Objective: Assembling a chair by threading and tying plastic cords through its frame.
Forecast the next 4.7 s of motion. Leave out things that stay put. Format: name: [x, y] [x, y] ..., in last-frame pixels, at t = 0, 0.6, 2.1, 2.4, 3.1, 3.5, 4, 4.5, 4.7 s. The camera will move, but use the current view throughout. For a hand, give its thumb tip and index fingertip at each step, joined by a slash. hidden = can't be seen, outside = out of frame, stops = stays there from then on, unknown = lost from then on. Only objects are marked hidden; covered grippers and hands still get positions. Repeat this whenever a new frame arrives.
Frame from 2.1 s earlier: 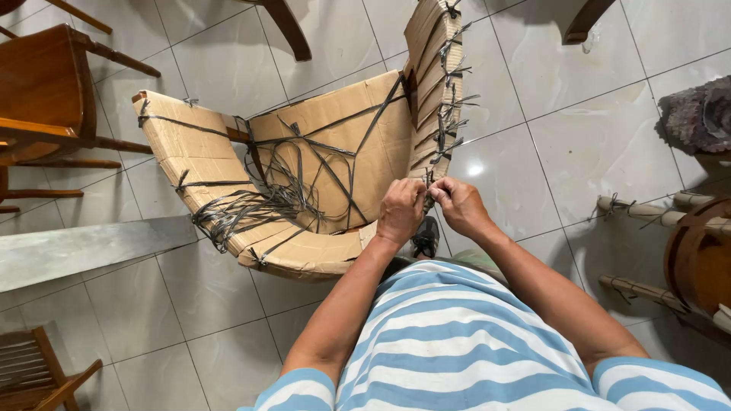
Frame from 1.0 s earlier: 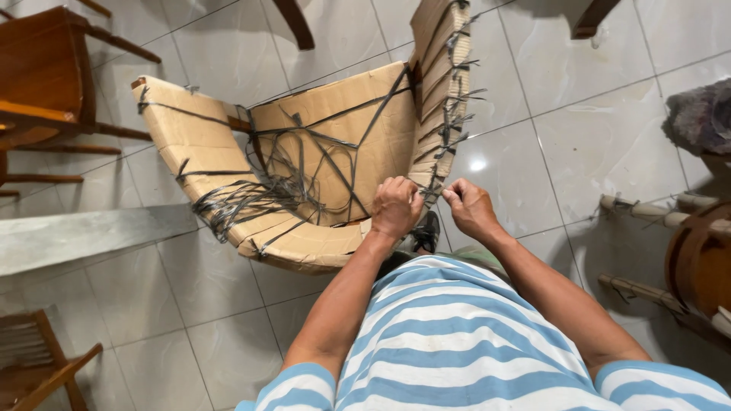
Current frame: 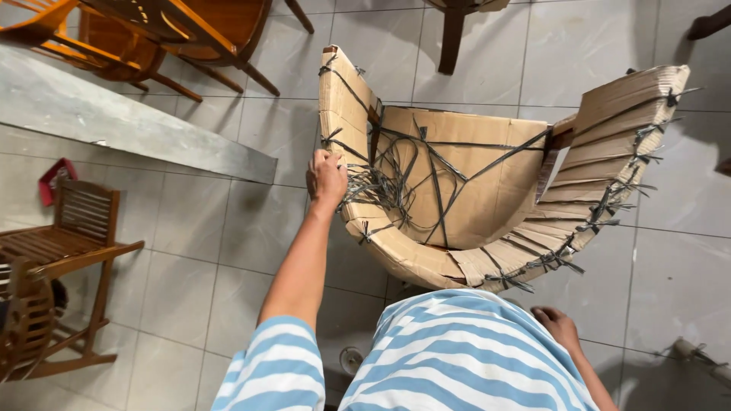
dark plastic cord: hidden [320, 140] [484, 230] [472, 220] [437, 253] [460, 255] [502, 236] [485, 266] [492, 275]
left hand: [343, 165]/[339, 155] [317, 135]/[316, 133] [337, 267]/[333, 273] [341, 266]/[339, 280] [410, 253]/[406, 255] [435, 263]/[431, 265] [389, 312]/[396, 321] [473, 315]/[469, 312] [487, 313]/[484, 310]
right hand: [538, 312]/[536, 311] [539, 329]/[537, 323] [647, 189]/[631, 216] [640, 178]/[632, 198] [459, 250]/[463, 254] [484, 250]/[482, 250] [492, 219]/[492, 221] [492, 264]/[491, 268] [489, 275]/[488, 277]

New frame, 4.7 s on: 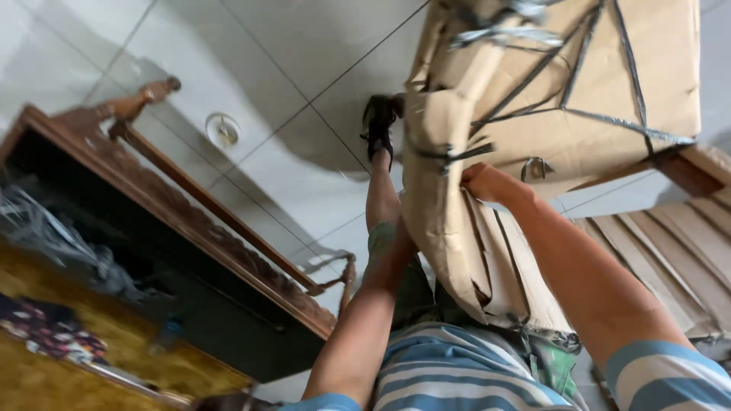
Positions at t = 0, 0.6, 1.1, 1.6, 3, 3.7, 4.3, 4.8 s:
dark plastic cord: [464, 185] [442, 204] [391, 269] [368, 305] [359, 280] [347, 264] [347, 263] [371, 263]
left hand: [429, 220]/[427, 212] [344, 265]/[350, 267] [370, 311]/[372, 308] [380, 310]/[375, 291] [358, 271]/[366, 263] [332, 240]/[348, 253] [322, 254]/[329, 247] [359, 266]/[370, 279]
right hand: [459, 182]/[455, 180] [479, 189]/[479, 190] [420, 251]/[424, 251] [373, 333]/[376, 322] [361, 298]/[346, 267] [364, 290]/[341, 274] [364, 265]/[365, 253] [368, 263]/[374, 250]

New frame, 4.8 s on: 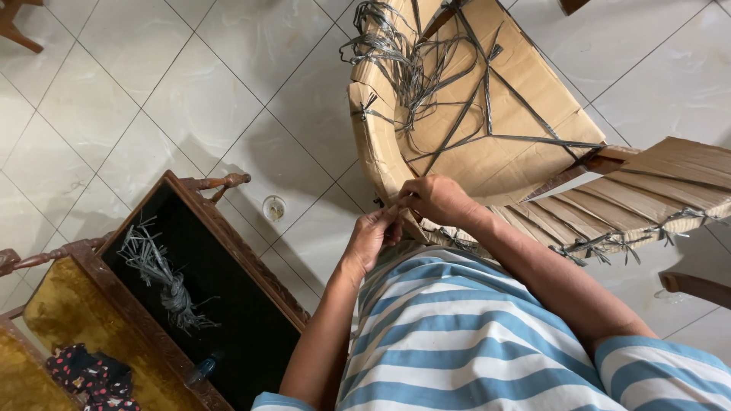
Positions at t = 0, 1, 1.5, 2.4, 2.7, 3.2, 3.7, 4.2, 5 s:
dark plastic cord: [402, 205] [417, 189] [403, 194] [389, 209] [398, 208] stops
left hand: [393, 207]/[400, 222] [403, 195]/[404, 196] [403, 202]/[402, 206] [387, 205]/[380, 197] [396, 210]/[381, 191] [398, 212]/[382, 183] [399, 213]/[384, 185] [394, 214]/[389, 205] [398, 216]/[396, 208]
right hand: [401, 201]/[404, 197] [439, 179]/[447, 185] [403, 182]/[395, 175] [397, 214]/[399, 209] [403, 207]/[409, 204] [403, 209]/[399, 202] [400, 217]/[400, 208] [403, 210]/[396, 209] [405, 207]/[403, 207]

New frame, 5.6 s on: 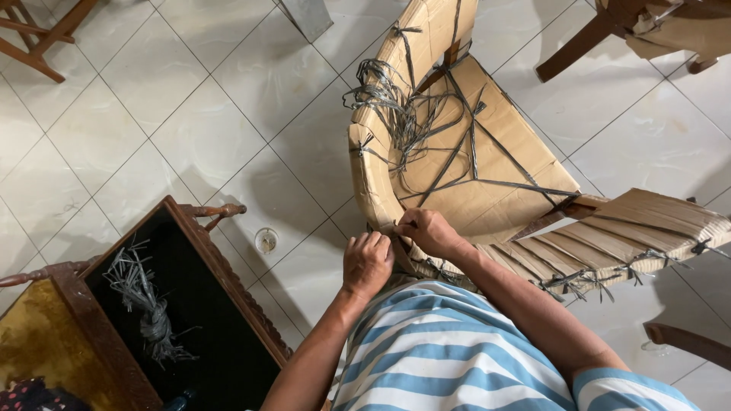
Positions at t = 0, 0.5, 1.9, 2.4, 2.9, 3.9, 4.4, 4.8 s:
dark plastic cord: [395, 231] [399, 233] [518, 255] stops
left hand: [389, 246]/[385, 248] [389, 247]/[384, 248] outside outside unknown
right hand: [398, 230]/[403, 230] [413, 226]/[416, 227] unknown

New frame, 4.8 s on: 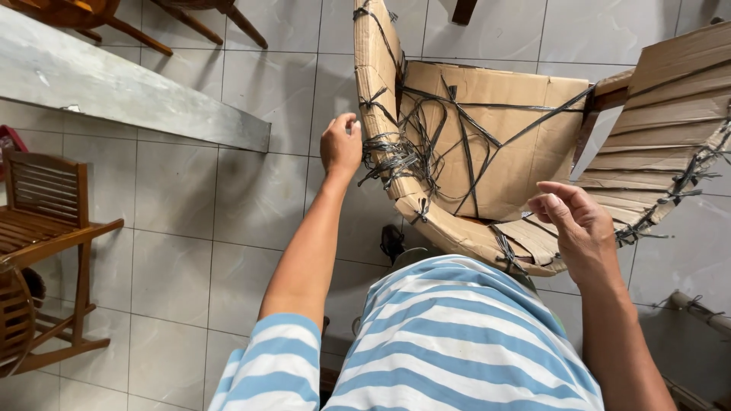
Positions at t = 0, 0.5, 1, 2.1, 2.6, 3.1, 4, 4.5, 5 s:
dark plastic cord: hidden [352, 150] [357, 142] [486, 112] [495, 116] [514, 129] [479, 180] [539, 131] [453, 195]
left hand: [355, 124]/[352, 115] [338, 154]/[344, 136] [344, 143]/[345, 144] [426, 98]/[433, 94] [356, 92]/[360, 82] [360, 105]/[367, 97] [443, 175]/[442, 166] [393, 236]/[393, 236] [408, 270]/[405, 263]
right hand: [549, 198]/[540, 187] [588, 229]/[580, 217] [562, 221]/[554, 209] [531, 151]/[523, 148] [639, 137]/[623, 145] [675, 150]/[656, 158] [512, 178]/[512, 179] [552, 129]/[554, 128] [456, 187]/[458, 186]

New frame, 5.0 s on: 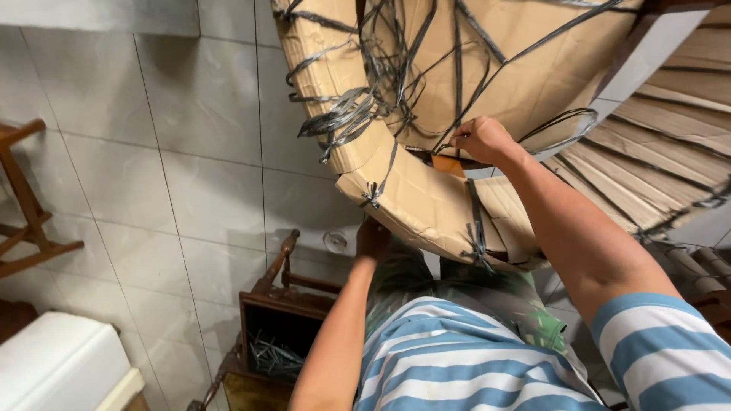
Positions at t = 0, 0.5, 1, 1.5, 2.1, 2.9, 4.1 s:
dark plastic cord: [448, 144] [426, 151] [452, 157] [453, 184] [422, 245] [413, 251] [416, 251]
left hand: [390, 226]/[388, 217] [414, 224]/[410, 206] [400, 228]/[400, 221] [384, 278]/[384, 277] [432, 265]/[430, 246] [410, 260]/[408, 255] [397, 241]/[404, 247]
right hand: [452, 142]/[454, 139] [439, 160]/[431, 158] [458, 150]/[460, 154] [477, 167]/[488, 173] [434, 260]/[444, 256] [429, 256]/[431, 246] [427, 287]/[401, 272]

